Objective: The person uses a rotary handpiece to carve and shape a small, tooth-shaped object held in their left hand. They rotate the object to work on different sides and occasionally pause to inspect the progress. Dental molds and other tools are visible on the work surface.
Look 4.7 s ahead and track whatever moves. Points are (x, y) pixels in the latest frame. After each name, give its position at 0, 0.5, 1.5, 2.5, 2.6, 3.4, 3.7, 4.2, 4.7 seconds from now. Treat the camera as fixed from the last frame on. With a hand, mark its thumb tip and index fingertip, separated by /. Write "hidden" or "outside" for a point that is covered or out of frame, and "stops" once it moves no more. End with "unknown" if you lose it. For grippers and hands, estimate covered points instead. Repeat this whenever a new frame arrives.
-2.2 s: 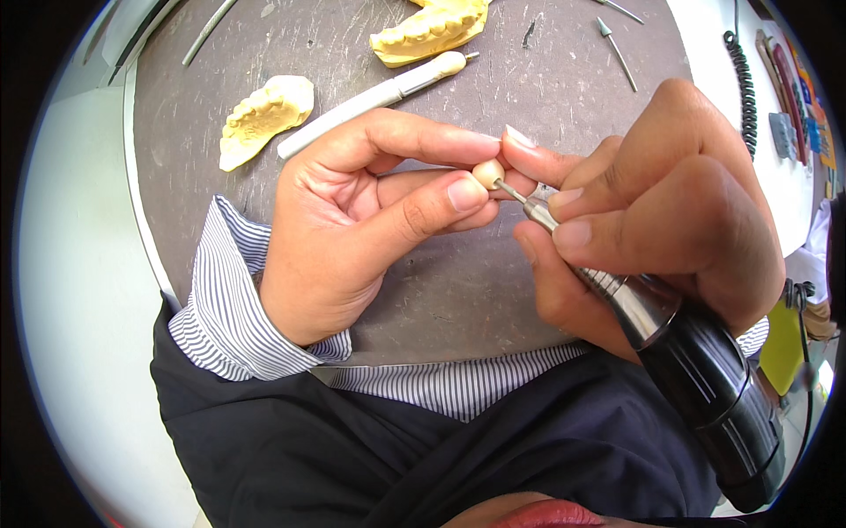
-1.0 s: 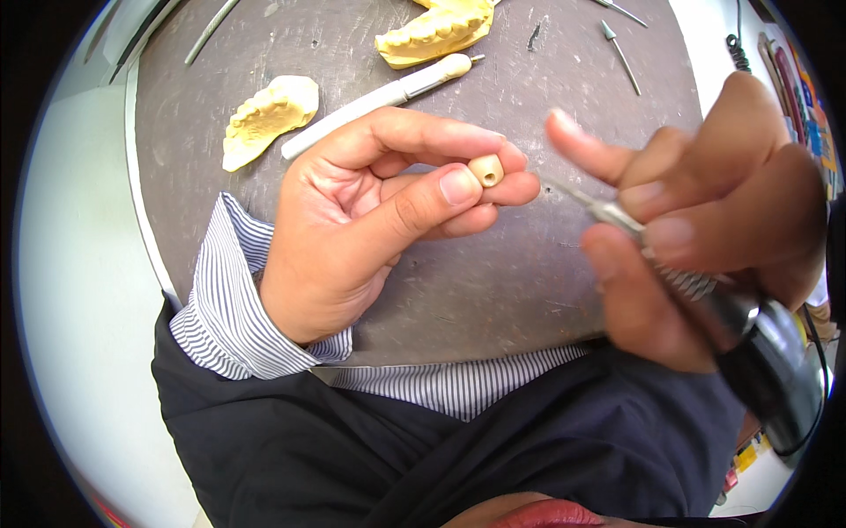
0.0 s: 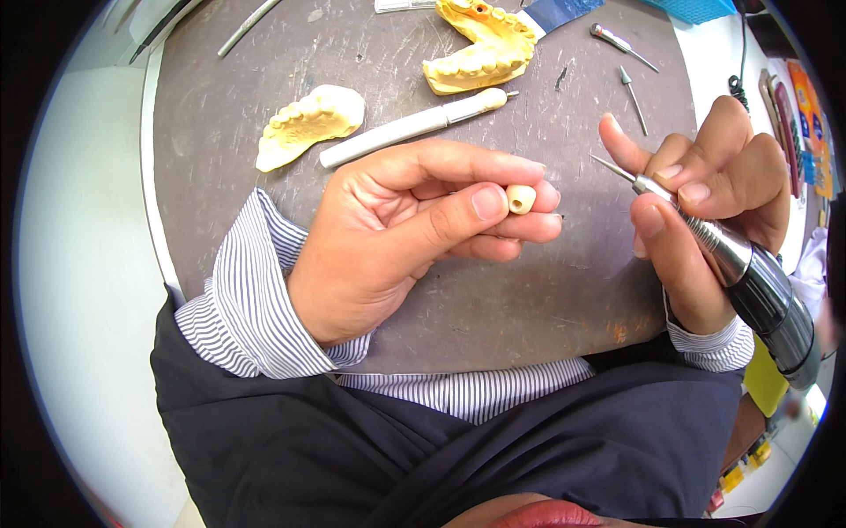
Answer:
small ivory dental crown: (521, 198) (532, 202) (560, 198) (540, 192) (545, 191) (519, 195) (514, 192) (511, 194) (515, 225)
black and silver rotary handpiece: (740, 271) (730, 314) (732, 318) (700, 300) (706, 307) (680, 310) (688, 313) (686, 323) (751, 277)
left hand: (488, 189)/(527, 162) (505, 194)/(529, 167) (537, 208)/(555, 169) (526, 204)/(540, 166) (525, 205)/(539, 166) (501, 208)/(511, 167) (492, 204)/(508, 165) (487, 203)/(506, 163) (483, 231)/(514, 188)
right hand: (640, 204)/(697, 203) (628, 256)/(687, 267) (633, 259)/(678, 264) (605, 237)/(637, 237) (603, 238)/(636, 238) (581, 239)/(623, 238) (564, 240)/(619, 245) (579, 240)/(620, 241) (646, 207)/(711, 209)

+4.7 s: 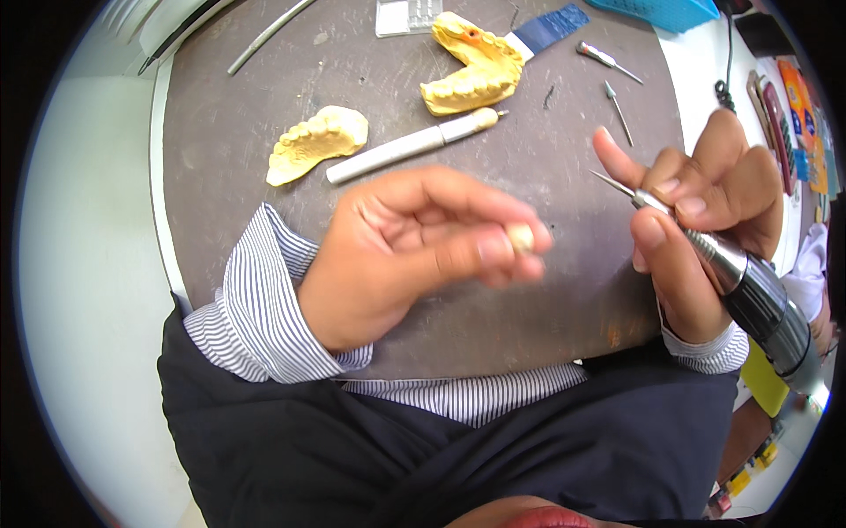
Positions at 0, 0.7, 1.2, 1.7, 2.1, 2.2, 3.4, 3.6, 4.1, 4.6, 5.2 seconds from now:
small ivory dental crown: (520, 238) hidden hidden hidden hidden hidden (486, 158) (497, 149) (623, 119) (751, 109) outside
black and silver rotary handpiece: (738, 275) (695, 168) (742, 137) (724, 104) (704, 83) (696, 87) (709, 102) stops
white holder with beige head and metal tip: (415, 143) (415, 143) (415, 143) (415, 143) (415, 143) (415, 143) (415, 143) (415, 143) (415, 143) (415, 143) (466, 114)
left hand: (491, 243)/(517, 204) (476, 417)/(520, 397) outside (484, 280)/(516, 273) (480, 247)/(497, 231) (476, 254)/(496, 241) (469, 173)/(491, 131) (479, 164)/(484, 109) (497, 296)/(558, 264) (426, 156)/(446, 107) (449, 160)/(458, 112)
right hand: (639, 217)/(697, 215) (625, 116)/(657, 125) (683, 62)/(698, 106) (664, 59)/(686, 77) (660, 61)/(705, 56) (655, 67)/(673, 56) (634, 100)/(634, 51) (540, 169)/(512, 121) (616, 97)/(610, 60) (776, 143)/(741, 81) unknown

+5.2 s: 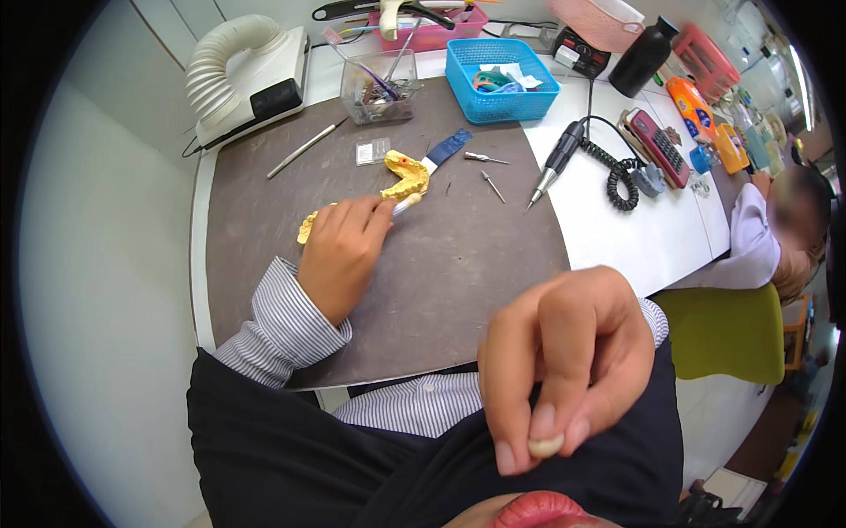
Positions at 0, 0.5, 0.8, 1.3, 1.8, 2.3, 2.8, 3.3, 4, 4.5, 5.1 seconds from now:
small ivory dental crown: (545, 445) (425, 226) (399, 232) (397, 239) (395, 240) (397, 240) (435, 204) (426, 212) (433, 227) (438, 232) (432, 215)
white holder with beige head and metal tip: (399, 207) (360, 210) (372, 221) (377, 229) (377, 232) (378, 234) (406, 247) (414, 252) (408, 267) (433, 255) (425, 235)
left hand: (390, 230)/(391, 203) (361, 232)/(370, 207) (392, 247)/(392, 221) (383, 243)/(389, 228) (379, 242)/(392, 228) (388, 242)/(395, 225) (394, 253)/(418, 250) (401, 256)/(426, 253) (415, 262)/(428, 243) (408, 252)/(449, 276) (396, 233)/(429, 246)
right hand: (572, 449)/(561, 424) (447, 224)/(443, 222) (417, 228)/(410, 229) (417, 234)/(406, 235) (417, 231)/(402, 237) (412, 236)/(402, 237) (443, 213)/(442, 200) (434, 224)/(436, 206) (443, 234)/(430, 214) (444, 242)/(438, 226) (441, 226)/(428, 206)

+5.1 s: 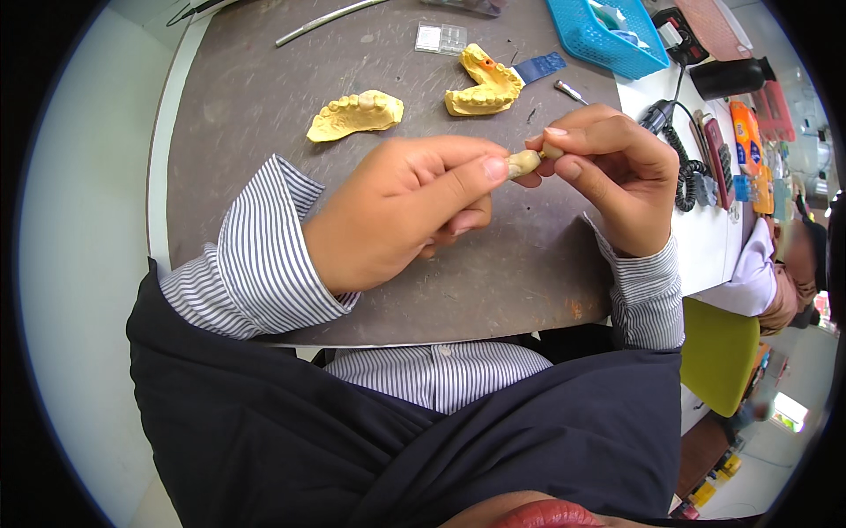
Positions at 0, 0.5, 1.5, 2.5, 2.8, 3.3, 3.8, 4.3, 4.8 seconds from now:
small ivory dental crown: (551, 149) (555, 157) (587, 161) (574, 186) (577, 194) (568, 180) (544, 137) (501, 109) (510, 128)
white holder with beige head and metal tip: (512, 166) (466, 188) (487, 187) (523, 195) (536, 201) (517, 191) (509, 155) (459, 198) (494, 148)
left hand: (510, 159)/(526, 186) (507, 201)/(513, 180) (490, 209)/(515, 167) (484, 210)/(531, 156) (479, 215)/(530, 165) (490, 213)/(531, 157) (502, 159)/(518, 182) (478, 132)/(505, 173) (488, 146)/(497, 189)
right hand: (556, 167)/(552, 136) (557, 175)/(558, 142) (575, 175)/(590, 142) (558, 204)/(581, 167) (561, 217)/(584, 186) (547, 209)/(572, 169) (538, 196)/(562, 103) (468, 221)/(516, 94) (523, 148)/(516, 123)

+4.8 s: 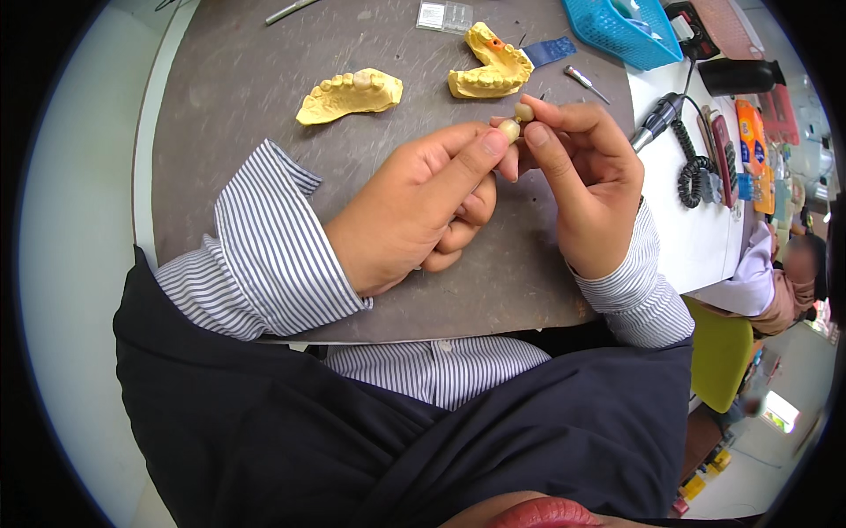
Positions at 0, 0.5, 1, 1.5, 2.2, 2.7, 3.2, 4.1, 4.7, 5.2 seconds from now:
small ivory dental crown: (524, 112) (527, 121) (530, 123) (531, 123) (540, 120) (550, 111) (535, 126) stops
white holder with beige head and metal tip: (505, 133) (508, 140) (511, 145) (513, 141) (522, 138) (522, 139) (520, 142) stops
left hand: (500, 131)/(507, 178) (506, 138)/(507, 185) (507, 143)/(498, 194) (507, 140)/(501, 192) (518, 137)/(509, 184) (516, 139)/(506, 186) unknown
right hand: (537, 135)/(530, 108) (541, 141)/(529, 122) (544, 135)/(534, 113) (542, 135)/(535, 116) (552, 134)/(543, 118) (565, 124)/(557, 109) (550, 139)/(545, 125) (547, 142)/(543, 129) (544, 144)/(541, 130) (550, 138)/(542, 122)

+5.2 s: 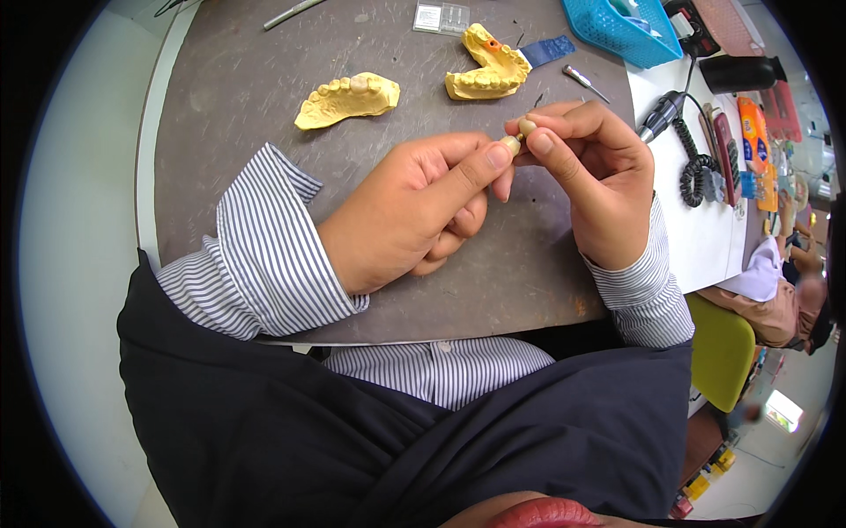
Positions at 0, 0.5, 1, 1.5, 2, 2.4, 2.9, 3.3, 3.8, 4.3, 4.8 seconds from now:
small ivory dental crown: (527, 127) (535, 119) (533, 122) (523, 137) (521, 135) (556, 160) (560, 152) (572, 109) (577, 110) (523, 166) (516, 184)
white holder with beige head and metal tip: (508, 147) (509, 144) (508, 146) (505, 155) (486, 159) (522, 181) (525, 180) (491, 142) (475, 138) (476, 153) hidden
left hand: (502, 149)/(493, 198) (506, 146)/(495, 196) (504, 147)/(491, 197) (506, 157)/(492, 202) (509, 164)/(494, 197) (528, 181)/(507, 231) (523, 169)/(505, 237) (492, 136)/(514, 171) (459, 158)/(497, 113) (501, 193)/(533, 129) (485, 202)/(525, 156)
right hand: (542, 141)/(535, 124) (545, 137)/(540, 123) (545, 137)/(537, 121) (535, 153)/(531, 139) (534, 155)/(532, 137) (562, 179)/(572, 164) (574, 166)/(578, 156) (601, 115)/(579, 113) (609, 113)/(573, 105) (552, 150)/(521, 162) (542, 167)/(515, 177)

